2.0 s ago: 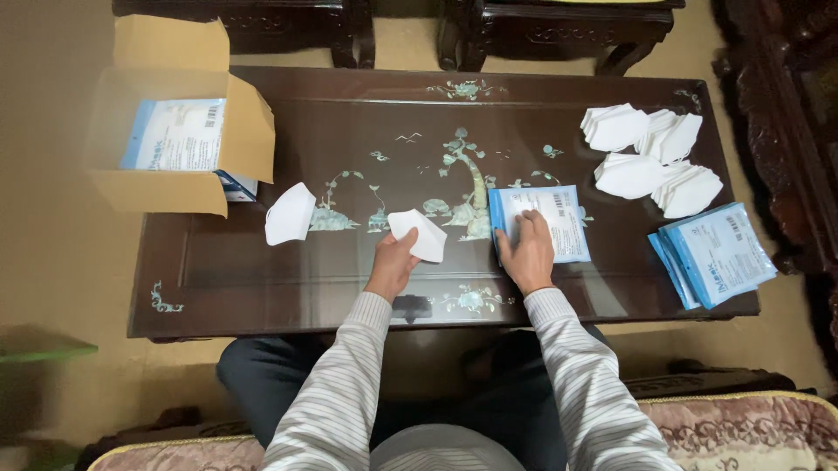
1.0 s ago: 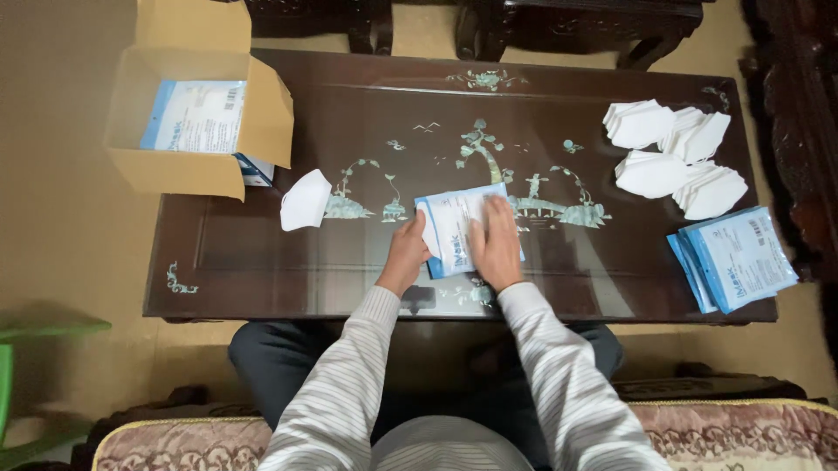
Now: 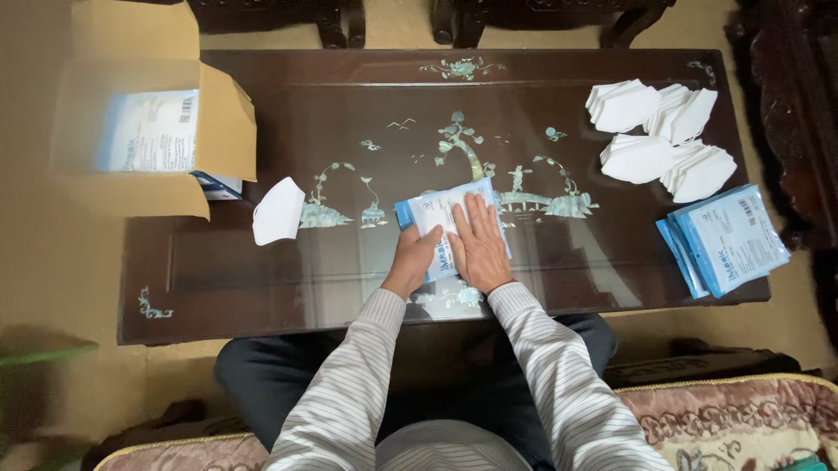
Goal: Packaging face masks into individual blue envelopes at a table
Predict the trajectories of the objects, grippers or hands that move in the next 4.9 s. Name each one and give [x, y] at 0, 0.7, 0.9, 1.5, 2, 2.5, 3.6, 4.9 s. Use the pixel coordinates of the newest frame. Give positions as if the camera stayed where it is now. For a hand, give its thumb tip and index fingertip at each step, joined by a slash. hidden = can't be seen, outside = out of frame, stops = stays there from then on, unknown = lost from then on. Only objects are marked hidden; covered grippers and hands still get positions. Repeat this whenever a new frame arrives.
blue and white mask envelope: [452, 226] [457, 232] [519, 222] [552, 221] [560, 219] stops
white folded face mask: [278, 212] [278, 212] [278, 212] [278, 212] [287, 212] [352, 217] [438, 213] [430, 232]
left hand: [450, 222]/[441, 223] [391, 231]/[382, 224] [388, 222]/[382, 216] [392, 225]/[390, 220] [297, 225]/[260, 218] [340, 216]/[331, 210] [431, 229]/[429, 227] [427, 223]/[426, 222]
right hand: [449, 235]/[454, 205] [445, 238]/[456, 207] [503, 222]/[516, 198] [543, 224]/[544, 206] [549, 220]/[560, 194] [534, 217]/[556, 196] [442, 228]/[441, 229] [526, 222]/[535, 219]

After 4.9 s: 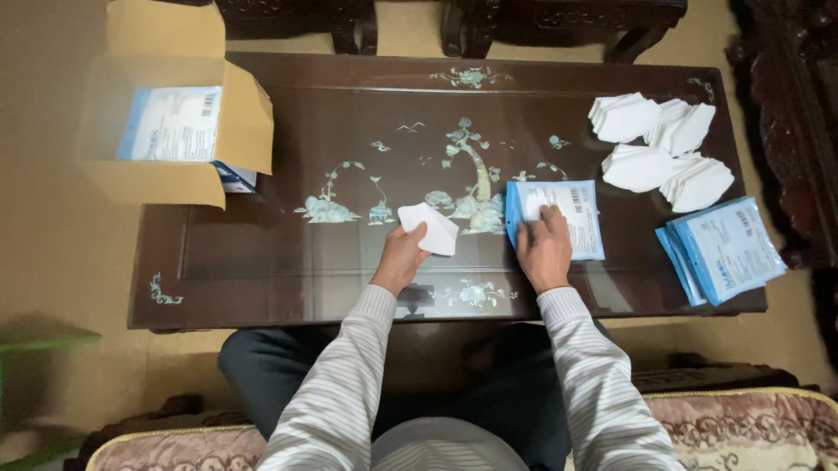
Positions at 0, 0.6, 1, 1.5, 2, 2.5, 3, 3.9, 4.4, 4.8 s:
blue and white mask envelope: [555, 220] [481, 227] [467, 231] [468, 227] [468, 226] [470, 217] [145, 90] [168, 118] stops
white folded face mask: [428, 229] [445, 237] [430, 235] hidden hidden hidden hidden hidden hidden hidden
stack of white face masks: [636, 167] [636, 167] [636, 167] [636, 167] [636, 167] [636, 167] [636, 167] [636, 167] [626, 168] [593, 190]
left hand: [426, 221]/[425, 221] [444, 232]/[439, 231] [425, 212]/[431, 220] [465, 224]/[454, 226] [471, 214]/[461, 216] [445, 224]/[429, 215] [98, 95]/[101, 105] [328, 205]/[320, 181] [362, 239]/[346, 219] [362, 238]/[345, 219]
right hand: [521, 224]/[531, 221] [464, 237]/[468, 237] [465, 231]/[478, 203] [467, 232]/[478, 203] [467, 231]/[474, 204] [486, 221]/[497, 199] [502, 233]/[525, 211] [515, 236]/[530, 219] [633, 181]/[637, 146] [595, 190]/[620, 166]

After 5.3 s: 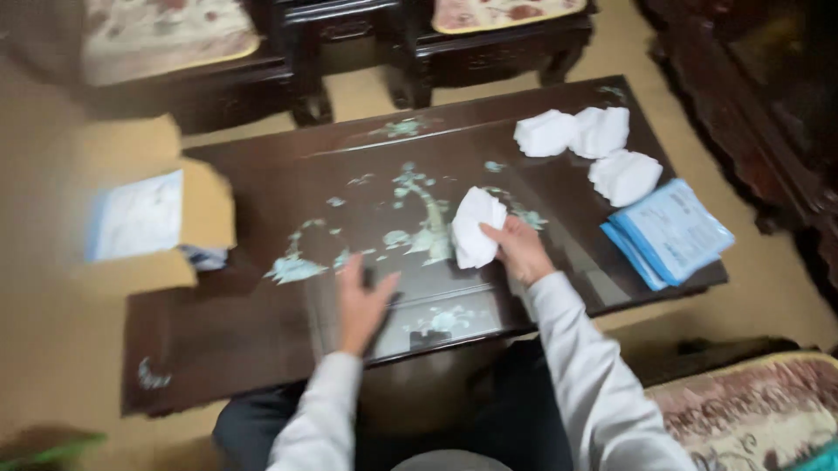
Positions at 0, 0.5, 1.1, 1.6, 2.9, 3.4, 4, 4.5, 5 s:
stack of white face masks: [477, 228] [289, 263] [253, 273] [243, 284] stops
white folded face mask: hidden hidden hidden [256, 272] [402, 246] [402, 249] [389, 270] [396, 271] [398, 270]
blue and white mask envelope: [674, 230] [674, 230] [674, 230] [674, 230] [674, 230] [674, 230] [674, 230] [672, 228] [620, 223]
left hand: [396, 278]/[362, 257] [287, 275]/[262, 270] [255, 287]/[220, 287] [252, 284]/[247, 280] [398, 261]/[396, 260] [402, 267]/[401, 264] [373, 255]/[395, 253] [396, 266]/[389, 262] [395, 267]/[392, 265]
right hand: [468, 221]/[479, 221] [447, 256]/[463, 237] [452, 266]/[471, 244] [457, 262]/[476, 238] [403, 251]/[405, 258] [405, 266]/[408, 270] [409, 272]/[417, 256] [641, 267]/[663, 253] [604, 241]/[602, 248]

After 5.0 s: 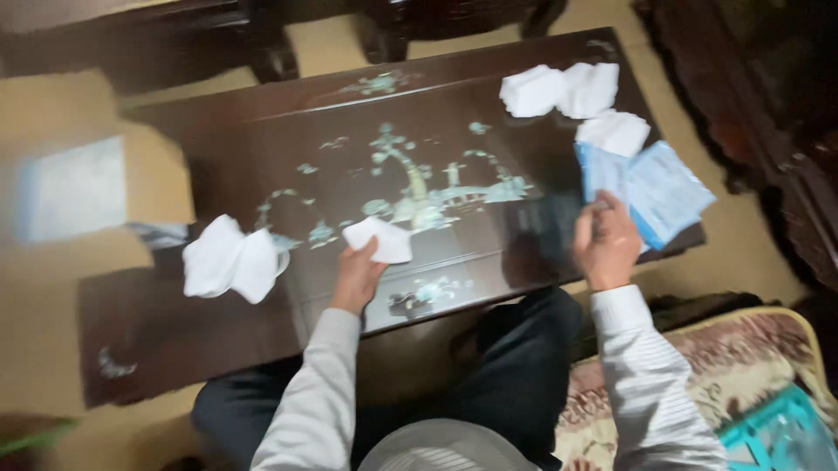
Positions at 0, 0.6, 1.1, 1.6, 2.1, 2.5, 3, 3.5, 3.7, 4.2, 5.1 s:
white folded face mask: [378, 239] [382, 242] [402, 250] [384, 249] [393, 230] hidden hidden hidden hidden hidden hidden
blue and white mask envelope: [606, 187] [475, 207] [434, 220] [408, 234] [409, 228] [405, 231] [406, 230] [410, 232] [459, 217] [493, 214] [494, 212]
white folded face mask: [257, 266] [257, 266] [257, 266] [257, 266] [257, 266] [257, 266] [257, 266] [257, 266] [257, 266] [288, 254] [367, 219]
left hand: [375, 237]/[372, 235] [378, 236]/[376, 234] [399, 243]/[399, 244] [380, 231]/[385, 235] [416, 225]/[413, 226] [403, 235]/[393, 245] [399, 236]/[393, 250] [375, 248]/[361, 238] [300, 264]/[285, 258] [281, 269]/[257, 262] [360, 230]/[357, 233]
right hand: [592, 206]/[590, 213] [442, 232]/[454, 212] [427, 243]/[428, 242] [403, 242]/[411, 223] [412, 239]/[416, 210] [405, 243]/[410, 214] [403, 243]/[407, 215] [396, 245]/[402, 221] [445, 226]/[453, 204] [468, 221]/[485, 196] [374, 230]/[379, 232]

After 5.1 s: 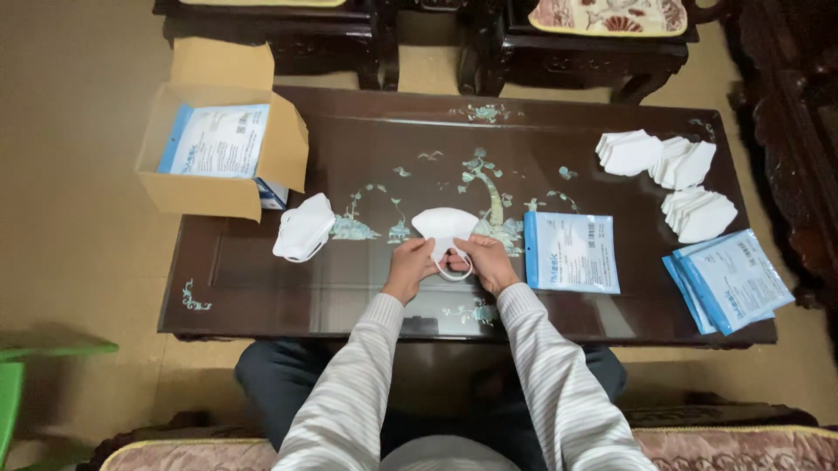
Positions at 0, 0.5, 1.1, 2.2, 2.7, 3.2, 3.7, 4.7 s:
blue and white mask envelope: [572, 253] [572, 253] [572, 253] [504, 247] [482, 255] [482, 251] [481, 251] [548, 247]
white folded face mask: [445, 229] [443, 260] [441, 245] [460, 264] [442, 255] [459, 243] hidden hidden
left hand: [436, 238]/[429, 240] [434, 253]/[437, 246] [444, 241]/[438, 241] [464, 261]/[460, 263] [445, 241]/[445, 253] [470, 257]/[455, 262] [465, 252]/[459, 255] [436, 254]/[426, 245]
right hand: [450, 241]/[453, 244] [466, 245]/[459, 239] [513, 235]/[520, 228] [490, 257]/[494, 254] [483, 251]/[493, 228] [480, 256]/[490, 230] [473, 257]/[481, 232] [528, 248]/[540, 228]

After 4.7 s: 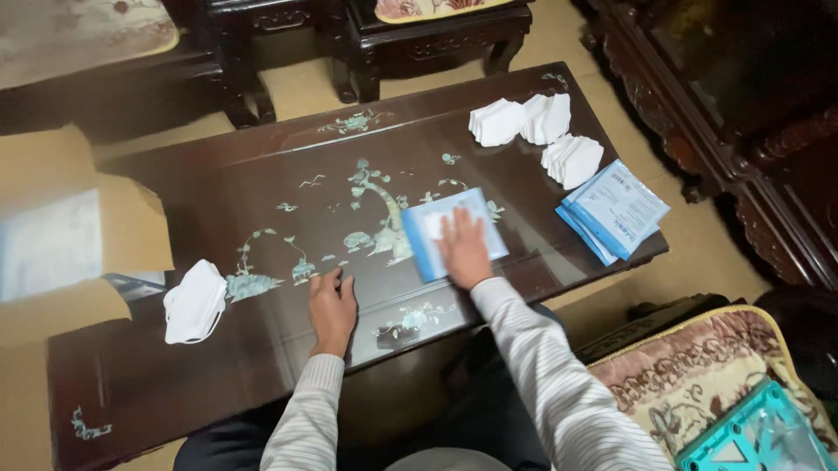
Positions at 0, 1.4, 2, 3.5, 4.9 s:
blue and white mask envelope: [453, 234] [474, 223] [474, 225] [474, 225] [386, 267]
white folded face mask: hidden [208, 279] [356, 271] [356, 275] [364, 278]
left hand: [350, 278]/[338, 272] [193, 307]/[192, 302] [344, 266]/[332, 262] [351, 265]/[350, 264] [349, 271]/[355, 271]
right hand: [438, 240]/[443, 218] [466, 229]/[488, 201] [361, 267]/[363, 240] [374, 259]/[380, 249] [391, 260]/[394, 237]

